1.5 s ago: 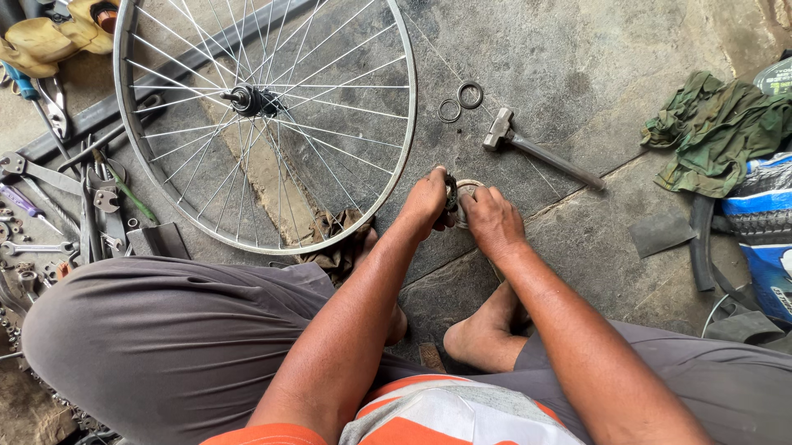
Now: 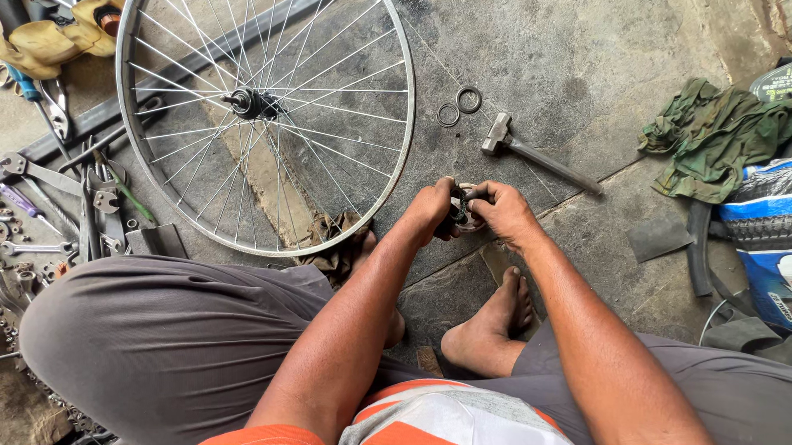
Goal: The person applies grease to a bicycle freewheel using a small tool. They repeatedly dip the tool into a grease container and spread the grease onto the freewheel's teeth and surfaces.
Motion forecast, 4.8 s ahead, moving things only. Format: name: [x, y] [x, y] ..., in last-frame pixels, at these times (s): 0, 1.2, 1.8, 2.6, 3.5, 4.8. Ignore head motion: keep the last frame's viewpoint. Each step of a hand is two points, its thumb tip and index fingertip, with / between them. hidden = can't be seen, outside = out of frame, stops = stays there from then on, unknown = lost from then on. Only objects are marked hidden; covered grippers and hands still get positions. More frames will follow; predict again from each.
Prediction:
right hand: [471, 205]/[468, 202] [470, 200]/[473, 188] [486, 191]/[486, 184] [470, 224]/[480, 211] [473, 201]/[474, 200] [474, 198]/[475, 193]

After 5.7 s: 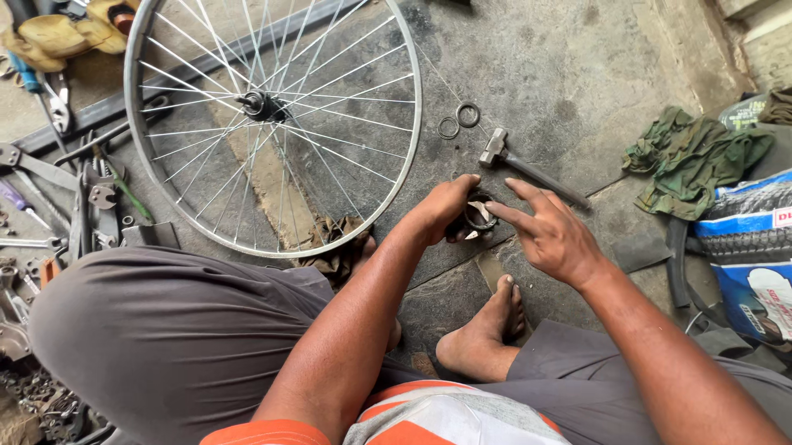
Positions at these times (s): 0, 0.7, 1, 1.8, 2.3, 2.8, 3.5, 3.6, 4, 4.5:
dark toothed metal freewheel ring: [476, 213] [497, 205] [504, 194] [527, 193] [530, 189] [537, 193] [541, 186] [545, 193] [536, 204] [530, 209]
left hand: [472, 177]/[480, 205] [489, 173]/[502, 195] [491, 170]/[525, 175] [519, 191]/[541, 154] [514, 185]/[537, 156] [522, 214]/[543, 154] [525, 223]/[544, 144] [528, 231]/[554, 153] [525, 208]/[546, 165] [520, 196]/[539, 176]
right hand: [520, 226]/[491, 204] [536, 231]/[516, 203] [533, 238]/[522, 202] [528, 249]/[522, 207] [538, 231]/[545, 187] [550, 228]/[543, 195] [561, 241]/[565, 205] [537, 250]/[542, 211] [576, 237]/[559, 214] [564, 231]/[560, 210]

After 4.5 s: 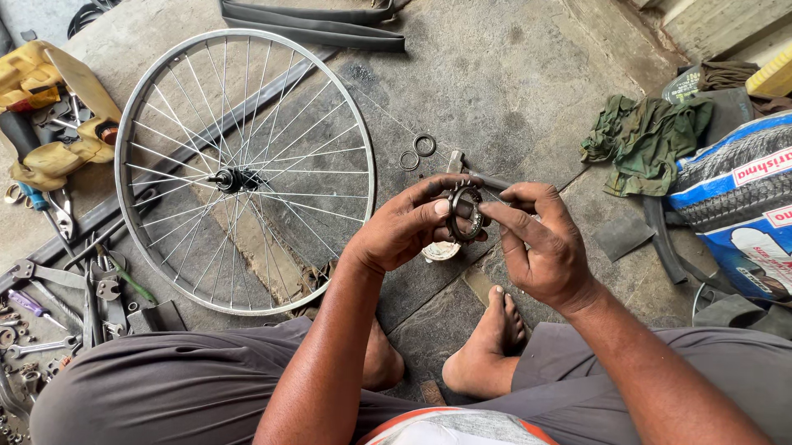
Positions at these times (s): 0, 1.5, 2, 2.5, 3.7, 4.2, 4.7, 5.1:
dark toothed metal freewheel ring: [465, 213] [449, 227] [453, 213] [465, 202] [459, 205] [455, 216] stops
left hand: [447, 204]/[469, 181] [440, 182]/[458, 238] [431, 176]/[468, 209] [454, 236]/[466, 167] [431, 205]/[463, 176] [423, 189]/[463, 205] [424, 180]/[460, 214] [429, 177]/[462, 221]
right hand: [502, 225]/[487, 207] [508, 229]/[465, 217] [513, 207]/[493, 186] [466, 262]/[467, 209] [502, 237]/[485, 214] [501, 230]/[483, 208] [502, 227]/[485, 199] [511, 235]/[474, 225]

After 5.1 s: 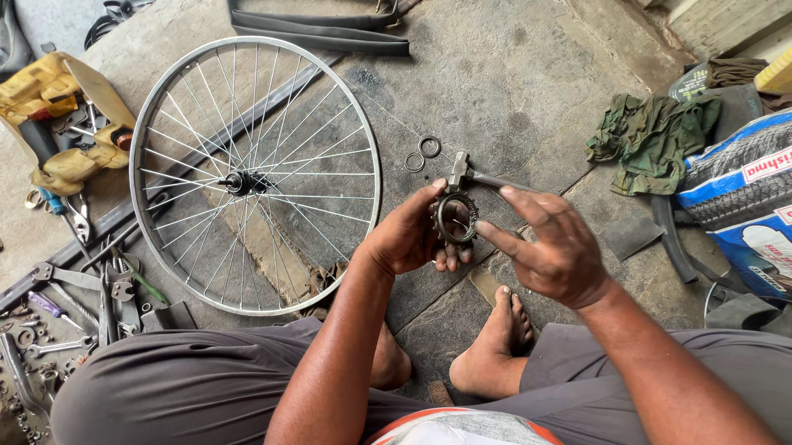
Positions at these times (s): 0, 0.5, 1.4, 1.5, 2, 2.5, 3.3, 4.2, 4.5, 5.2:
dark toothed metal freewheel ring: [455, 218] [465, 231] [456, 218] [453, 218] [452, 217] [453, 219] [427, 203] [424, 227] [428, 231] [436, 227]
left hand: [435, 178]/[468, 221] [465, 195]/[467, 231] [441, 177]/[462, 224] [440, 178]/[462, 224] [439, 178]/[460, 224] [438, 180]/[459, 219] [412, 181]/[428, 199] [411, 208]/[427, 220] [415, 212]/[430, 222] [423, 209]/[437, 219]
right hand: [518, 235]/[480, 225] [491, 250]/[470, 247] [503, 246]/[475, 228] [518, 238]/[485, 225] [515, 230]/[482, 223] [498, 235]/[475, 217] [455, 238]/[455, 234] [454, 246]/[462, 230] [451, 227]/[454, 226] [450, 222]/[451, 220]

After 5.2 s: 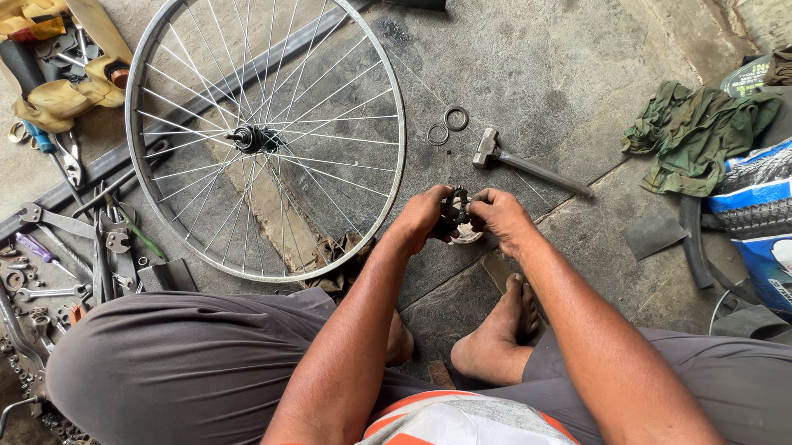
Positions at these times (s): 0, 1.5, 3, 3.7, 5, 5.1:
dark toothed metal freewheel ring: [454, 210] [488, 188] [492, 179] [499, 177] [539, 184] [538, 189]
left hand: [444, 190]/[456, 201] [465, 178]/[472, 171] [481, 206]/[490, 143] [498, 218]/[504, 131] [515, 220]/[518, 139] [504, 197]/[514, 147]
right hand: [468, 205]/[469, 204] [496, 219]/[506, 163] [529, 219]/[518, 185] [523, 232]/[507, 201] [512, 218]/[584, 131] [507, 227]/[586, 132]

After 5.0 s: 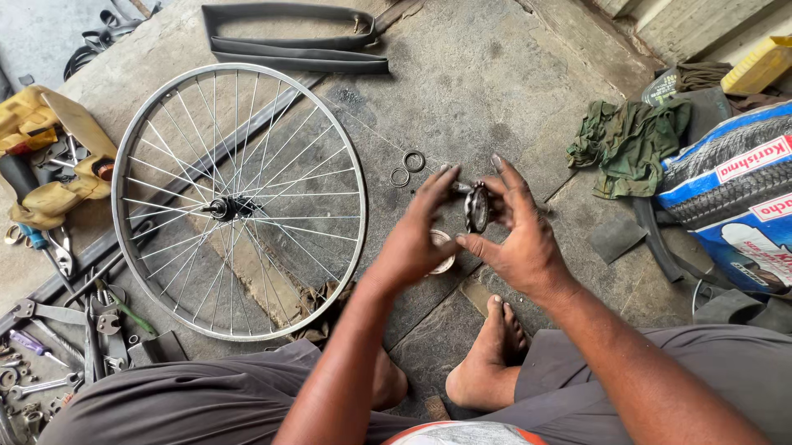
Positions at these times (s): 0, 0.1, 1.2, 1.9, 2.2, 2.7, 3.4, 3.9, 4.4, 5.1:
dark toothed metal freewheel ring: [476, 209] [474, 214] [445, 217] [440, 220] [433, 212] [439, 219] [459, 228] [447, 233] [438, 229] [435, 225]
left hand: [464, 245]/[452, 173] [444, 225]/[451, 180] [417, 212]/[448, 175] [417, 220]/[443, 182] [416, 228]/[433, 170] [422, 246]/[440, 177] [454, 266]/[458, 177] [428, 256]/[453, 191] [416, 259]/[448, 189] [421, 267]/[446, 181]
right hand: [460, 243]/[504, 159] [456, 252]/[502, 160] [462, 259]/[482, 192] [474, 233]/[452, 221] [480, 246]/[464, 211] [469, 237]/[452, 217] [451, 270]/[482, 180] [458, 270]/[473, 203] [469, 253]/[454, 229] [472, 252]/[456, 227]

